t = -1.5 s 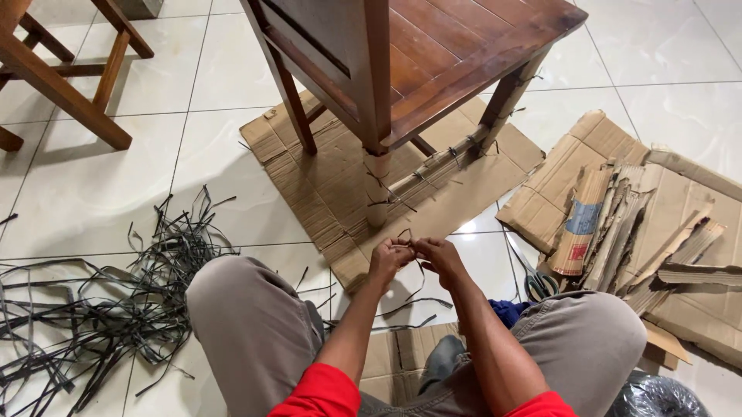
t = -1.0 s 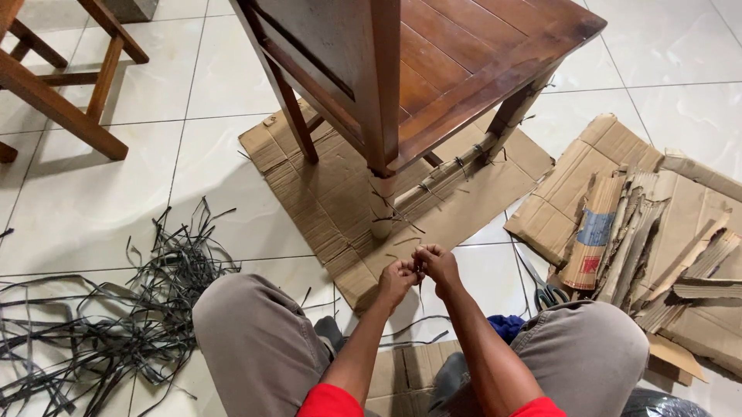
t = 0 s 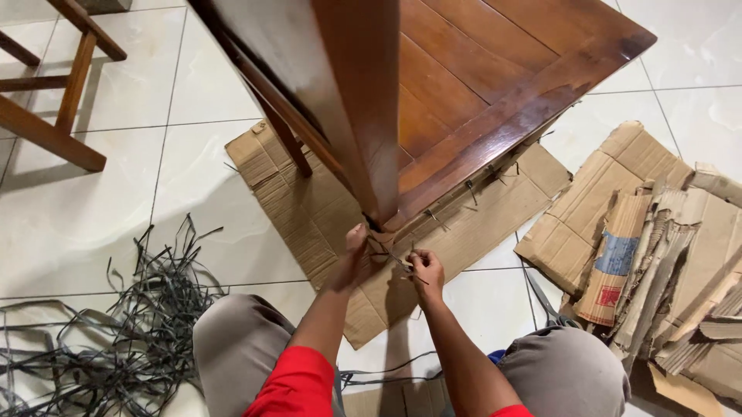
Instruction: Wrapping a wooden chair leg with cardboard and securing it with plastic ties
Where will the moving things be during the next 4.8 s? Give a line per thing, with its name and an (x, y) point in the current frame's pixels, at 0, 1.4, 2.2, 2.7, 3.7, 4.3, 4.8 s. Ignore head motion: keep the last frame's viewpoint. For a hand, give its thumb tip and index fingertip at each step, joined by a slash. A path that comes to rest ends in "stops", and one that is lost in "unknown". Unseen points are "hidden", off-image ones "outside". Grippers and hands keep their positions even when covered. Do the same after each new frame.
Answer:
short black plastic tie: (392, 253) (387, 279) (389, 293) (390, 289) (385, 291) (386, 286) (390, 285)
left hand: (364, 218)/(370, 221) (372, 281)/(371, 278) (393, 287)/(386, 284) (391, 297)/(388, 292) (380, 294)/(381, 290) (378, 276)/(379, 278) (388, 290)/(387, 277)
right hand: (411, 253)/(412, 253) (400, 291)/(401, 288) (391, 305)/(391, 302) (391, 291)/(395, 290) (392, 298)/(395, 297) (392, 291)/(397, 292) (394, 294)/(399, 290)

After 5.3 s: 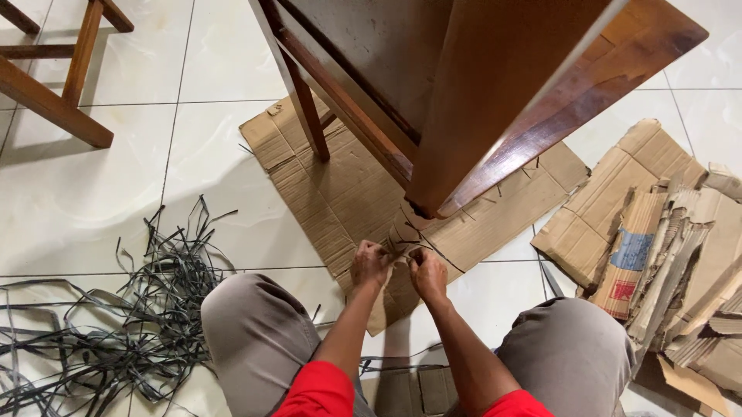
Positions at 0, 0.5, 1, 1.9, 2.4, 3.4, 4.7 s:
left hand: (389, 256)/(388, 256) (381, 244)/(381, 244) (398, 261)/(400, 257) (402, 267)/(402, 264) (393, 258)/(397, 252) (398, 250)/(400, 255) (401, 256)/(399, 254)

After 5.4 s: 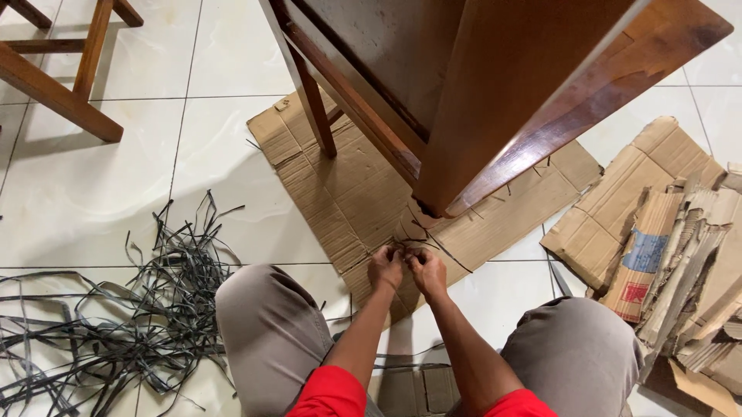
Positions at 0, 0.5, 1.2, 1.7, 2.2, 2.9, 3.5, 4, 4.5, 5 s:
wooden chair: (461, 102) (461, 102) (461, 102) (461, 102) (461, 102) (461, 102) (495, 25) (465, 14) (455, 20) (446, 23)
short black plastic tie: (403, 251) (406, 245) (407, 244) (409, 238) (440, 243) (440, 243) (440, 243) (440, 243) (440, 243) hidden
left hand: (398, 252)/(397, 251) (392, 237)/(392, 238) (390, 225)/(389, 225) (388, 208)/(388, 209) (372, 150)/(366, 148) (325, 95)/(320, 90) outside outside (333, 82)/(299, 70) (311, 96)/(317, 106)
right hand: (407, 257)/(409, 256) (418, 253)/(419, 249) (421, 268)/(423, 267) (427, 264)/(428, 264) (519, 178)/(536, 157) (483, 178)/(536, 155) (492, 172)/(538, 148) (526, 130)/(559, 99) (602, 76)/(590, 74) (527, 148)/(582, 102)

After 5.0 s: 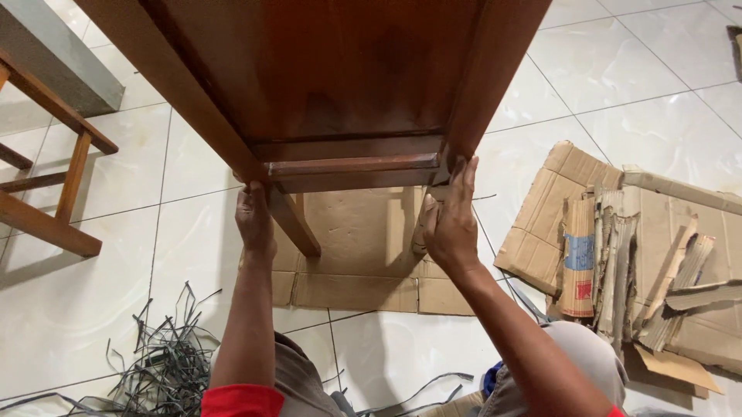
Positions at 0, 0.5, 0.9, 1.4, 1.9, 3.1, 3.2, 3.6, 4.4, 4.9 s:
wooden chair: (348, 116) (367, 108) (379, 117) (382, 138) (381, 146) (394, 136) (391, 136) (400, 139) stops
long black plastic strap: (429, 382) (429, 382) (429, 382) (429, 382) (429, 382) (429, 382) (429, 382) (429, 382) outside outside
left hand: (254, 179)/(262, 187) (288, 187)/(285, 185) (322, 224)/(319, 218) (383, 276)/(377, 264) (394, 291)/(381, 265) (445, 268)/(448, 233) (435, 267)/(440, 239) (400, 275)/(402, 263) (337, 324)/(334, 321) (331, 329)/(331, 322)
right hand: (433, 199)/(463, 159) (457, 176)/(471, 135) (489, 158)/(502, 117) (488, 149)/(499, 122) (433, 218)/(461, 187) (469, 207)/(464, 199) (470, 217)/(464, 211) (455, 280)/(453, 275) outside/(379, 415) (376, 358)/(379, 356)

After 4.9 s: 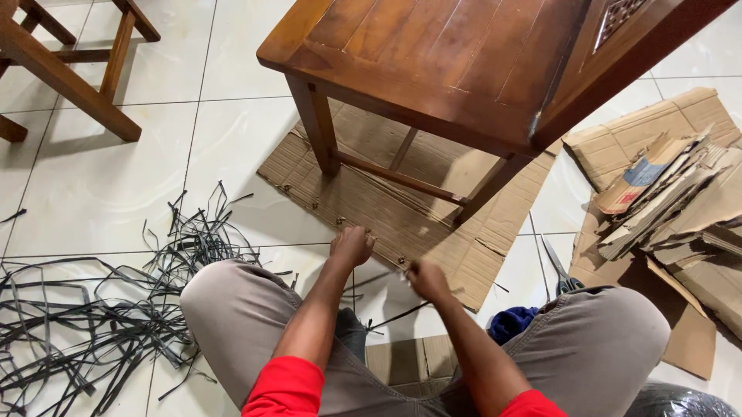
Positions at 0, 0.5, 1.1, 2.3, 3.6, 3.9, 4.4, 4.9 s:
short black plastic tie: hidden hidden hidden hidden (246, 244) (319, 240) (404, 236) (469, 249)
long black plastic strap: (406, 310) (420, 325) (392, 332) (424, 315) stops
left hand: (370, 241)/(368, 237) (373, 246)/(375, 238) (344, 246)/(345, 247) (251, 253)/(243, 244) (255, 250)/(257, 247) (310, 246)/(314, 250) (388, 247)/(388, 259) (448, 233)/(447, 237)
right hand: (407, 274)/(409, 274) (410, 293)/(409, 292) (374, 316)/(374, 311) (336, 309)/(337, 300) (326, 303)/(327, 296) (322, 252)/(325, 254) (441, 217)/(440, 220) (510, 237)/(509, 238)

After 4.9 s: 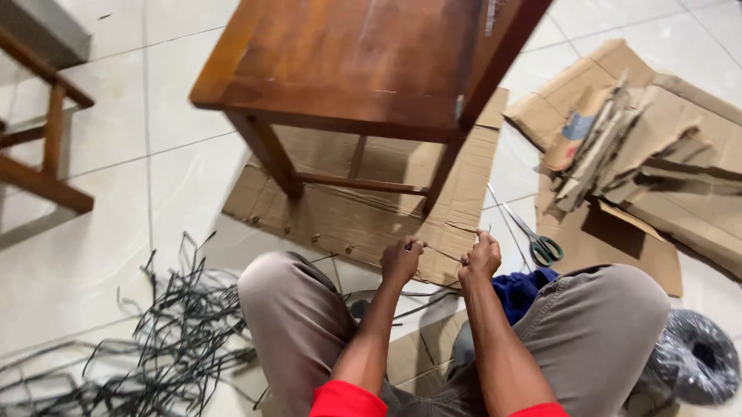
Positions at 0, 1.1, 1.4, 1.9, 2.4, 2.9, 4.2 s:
short black plastic tie: (446, 253) (572, 189) (551, 194) (566, 174) (550, 201) (440, 270) hidden
curled cardboard strip: (603, 164) (603, 164) (588, 167) (594, 152) (540, 160) (468, 195) (441, 196)
left hand: (423, 243)/(422, 246) (484, 201)/(487, 200) (496, 204)/(494, 200) (495, 200)/(494, 197) (494, 176)/(497, 184) (470, 170)/(478, 172) (466, 194)/(459, 188)
right hand: (483, 231)/(482, 232) (577, 190)/(573, 192) (556, 191)/(554, 192) (572, 166)/(569, 167) (554, 158)/(551, 157) (444, 272)/(439, 271) (465, 193)/(476, 174)

